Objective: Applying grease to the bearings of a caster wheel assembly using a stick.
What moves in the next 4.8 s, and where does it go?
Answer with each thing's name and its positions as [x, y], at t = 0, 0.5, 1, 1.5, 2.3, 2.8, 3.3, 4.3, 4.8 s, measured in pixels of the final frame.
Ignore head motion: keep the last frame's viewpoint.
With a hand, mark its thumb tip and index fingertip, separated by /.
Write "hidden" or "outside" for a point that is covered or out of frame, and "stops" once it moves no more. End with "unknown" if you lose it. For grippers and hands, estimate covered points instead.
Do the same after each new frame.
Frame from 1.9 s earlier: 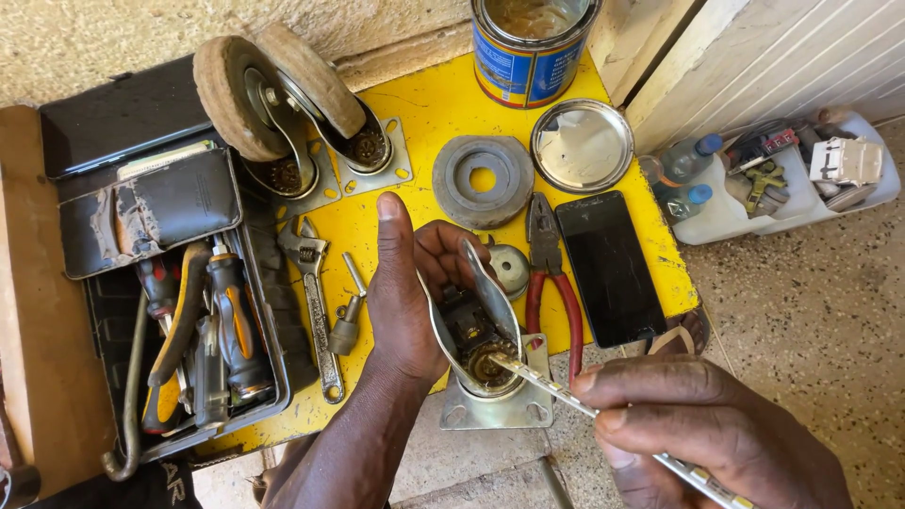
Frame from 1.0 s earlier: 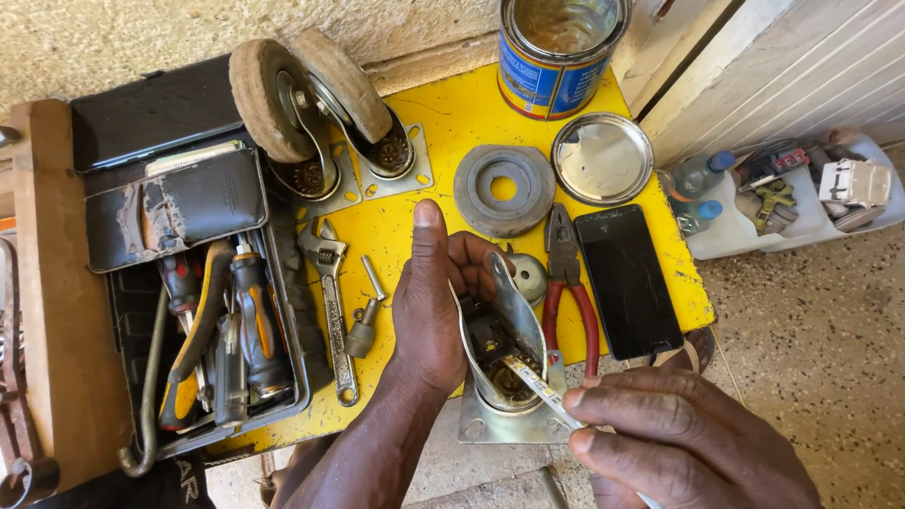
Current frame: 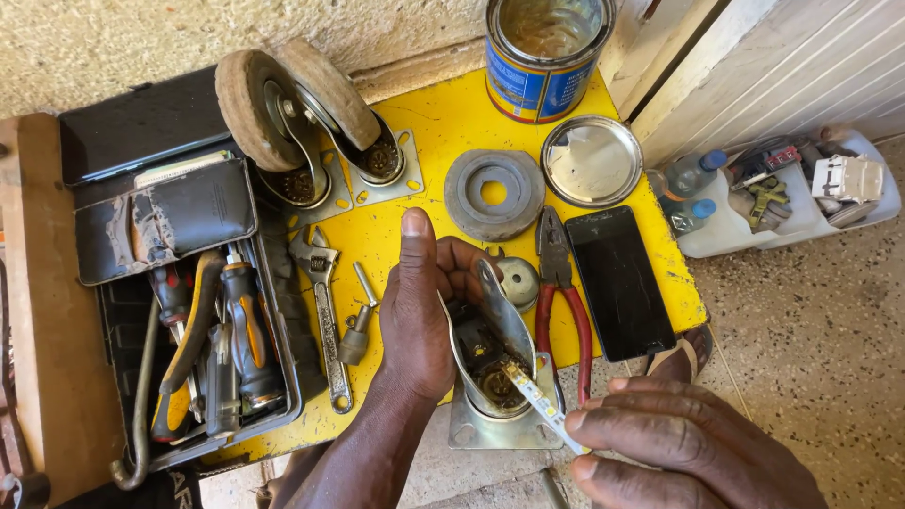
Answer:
metal caster bracket without wheel: [495, 366] [492, 369] [489, 373] [486, 386] [490, 383] [488, 362] [489, 376] [484, 387] [486, 374]
thin white flat stick: [564, 431] [537, 425] [547, 442] [538, 466] [540, 444] [520, 437] [548, 440] [526, 467] [564, 456]
left hand: [407, 217]/[495, 279] [405, 221]/[497, 281] [401, 222]/[495, 281] [393, 246]/[500, 300] [382, 250]/[500, 298] [351, 244]/[474, 276] [349, 254]/[486, 293] [387, 250]/[494, 303] [414, 238]/[502, 293]
right hand: [598, 501]/[566, 470] [564, 497]/[536, 461] outside/[565, 482] outside/[608, 407] outside/[580, 479] outside/[575, 417] [587, 487]/[565, 449] [632, 508]/[556, 488] [657, 504]/[604, 494]

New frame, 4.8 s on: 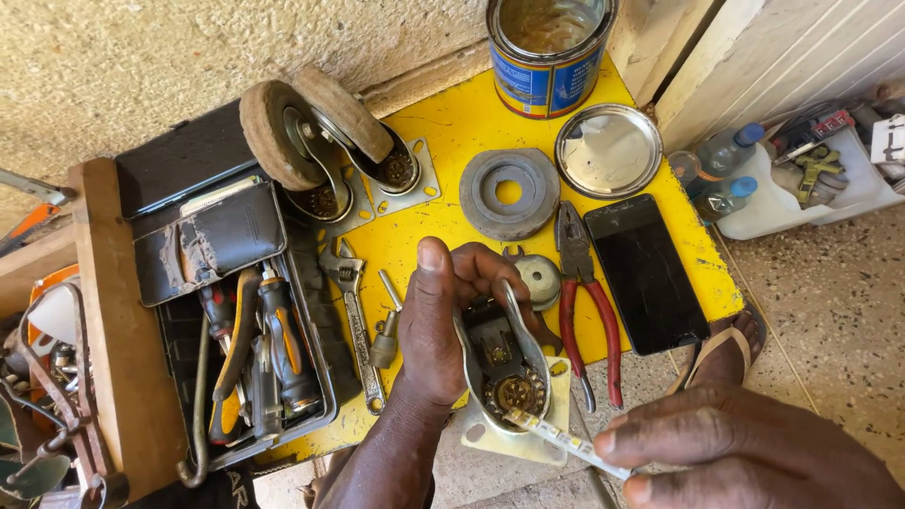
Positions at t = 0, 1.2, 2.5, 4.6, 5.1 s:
metal caster bracket without wheel: [506, 373] [501, 349] [497, 336] [468, 350] [463, 337]
thin white flat stick: [587, 452] [580, 423] [644, 355] [643, 366] [608, 385]
left hand: [427, 245]/[518, 292] [429, 230]/[481, 301] [395, 221]/[482, 268] [376, 238]/[466, 273] [392, 251]/[436, 291]
right hand: [682, 499]/[631, 490] outside/[597, 465] [682, 394]/[666, 350] [665, 497]/[590, 389] [634, 430]/[612, 351]

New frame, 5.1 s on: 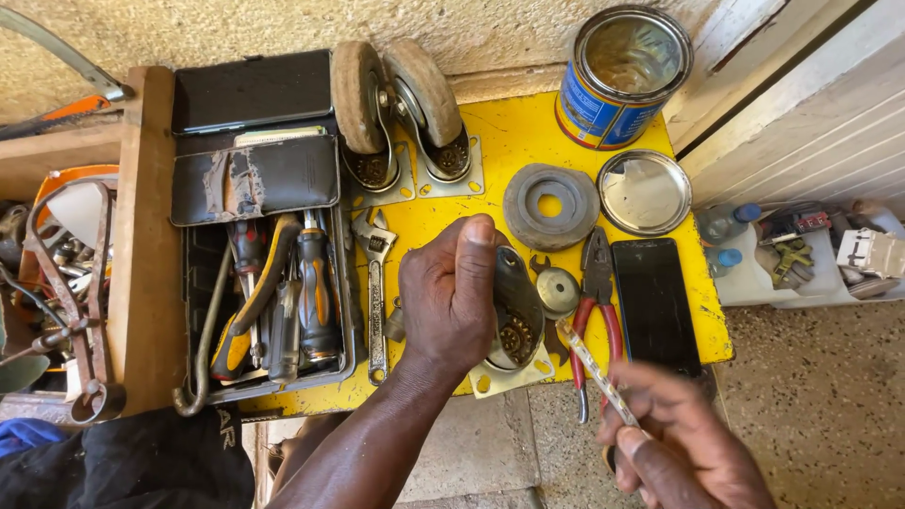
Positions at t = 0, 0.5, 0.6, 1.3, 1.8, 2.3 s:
metal caster bracket without wheel: [515, 320] [502, 327] [497, 329] [510, 329] [507, 327] [523, 323]
thin white flat stick: [614, 397] [584, 403] [579, 401] [582, 392] [574, 393] [606, 394]
left hand: [476, 224]/[491, 274] [476, 207]/[468, 272] [476, 208]/[469, 273] [488, 224]/[481, 277] [468, 222]/[474, 276] [479, 227]/[487, 279]
right hand: [630, 441]/[623, 367] [606, 424]/[579, 377] [602, 426]/[573, 378] [601, 429]/[576, 384] [610, 434]/[582, 386] [630, 431]/[598, 384]

